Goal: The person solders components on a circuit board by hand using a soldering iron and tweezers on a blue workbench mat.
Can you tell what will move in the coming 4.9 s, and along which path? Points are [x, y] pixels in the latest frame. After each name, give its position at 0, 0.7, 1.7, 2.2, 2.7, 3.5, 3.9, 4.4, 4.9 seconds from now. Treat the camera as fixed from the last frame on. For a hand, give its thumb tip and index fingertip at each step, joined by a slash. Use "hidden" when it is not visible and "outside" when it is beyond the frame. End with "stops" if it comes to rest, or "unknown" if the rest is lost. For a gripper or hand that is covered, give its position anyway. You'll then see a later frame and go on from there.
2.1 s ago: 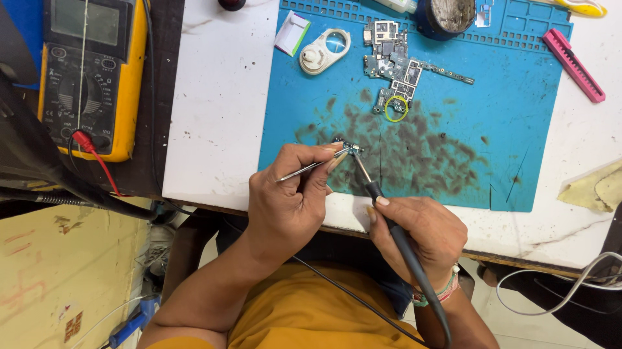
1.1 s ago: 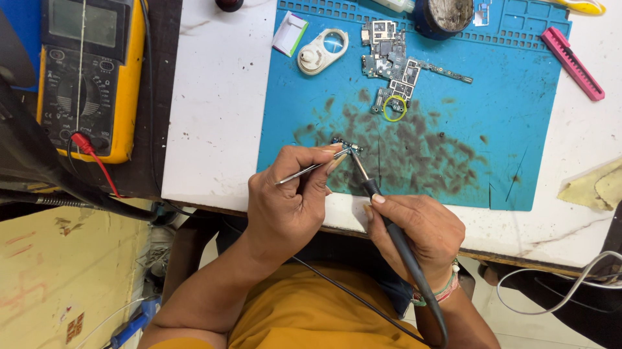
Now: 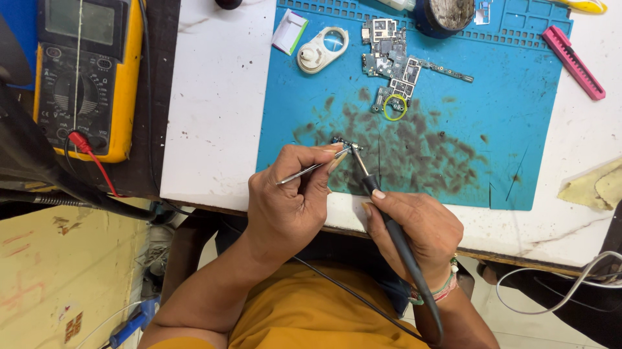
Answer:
black soldering iron: [398, 235] [395, 235] [373, 185] [404, 193] [390, 206] [403, 218] [402, 241] [396, 238] [393, 242]
curved metal tweezers: [313, 167] [313, 167] [265, 176] [280, 172] [275, 176] [284, 193] [291, 202] stops
small blue circuit board: [348, 144] [348, 144] [344, 151] [341, 156] [345, 156] [331, 159] stops
left hand: [333, 160]/[325, 155] [333, 161]/[325, 156] [290, 174]/[271, 163] [304, 172]/[288, 160] [299, 174]/[280, 163] [306, 184]/[294, 178] [314, 189]/[304, 185] [316, 190]/[307, 186] [316, 189]/[309, 184]
right hand: [370, 205]/[377, 193] [369, 206]/[376, 193] [355, 163]/[357, 150] [392, 184]/[389, 162] [374, 195]/[369, 171] [377, 212]/[385, 168] [374, 217]/[384, 204] [369, 217]/[379, 203] [368, 220]/[376, 208]

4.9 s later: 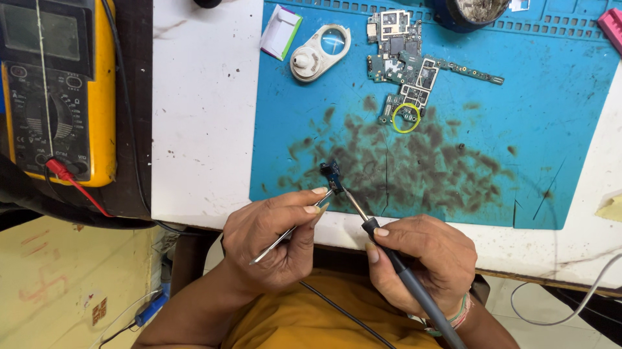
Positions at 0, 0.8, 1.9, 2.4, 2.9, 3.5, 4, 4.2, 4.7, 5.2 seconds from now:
right hand: [375, 240]/[385, 231] [375, 239]/[383, 230] [370, 238]/[376, 226] stops

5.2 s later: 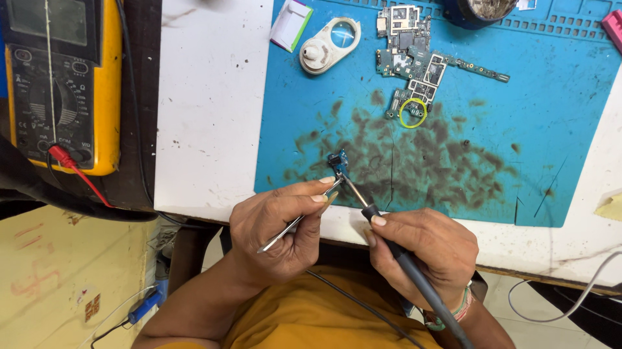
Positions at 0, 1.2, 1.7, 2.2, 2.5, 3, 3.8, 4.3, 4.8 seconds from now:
black soldering iron: [404, 259] [404, 260] [404, 261] [405, 262] [405, 261] [415, 261] [417, 270] [426, 259] [421, 256]
curved metal tweezers: [300, 217] [299, 216] [300, 217] [300, 216] [300, 215] [290, 211] [254, 120] stops
white magnifying loupe: [329, 46] [329, 46] [329, 46] [329, 46] [329, 46] [329, 46] [329, 46] [324, 65] [317, 153]
left hand: [323, 200]/[315, 198] [322, 200]/[314, 197] [323, 199]/[315, 198] [324, 202]/[316, 199] [323, 200]/[315, 198] [317, 199]/[302, 190] [319, 71]/[302, 12] [320, 100]/[300, 64] [323, 173]/[298, 138]
right hand: [372, 232]/[379, 219] [374, 233]/[380, 222] [376, 233]/[381, 223] [375, 233]/[380, 223] [376, 232]/[380, 221] [385, 225]/[398, 215] [383, 225]/[397, 215] [387, 221]/[403, 203] [390, 213]/[398, 200]

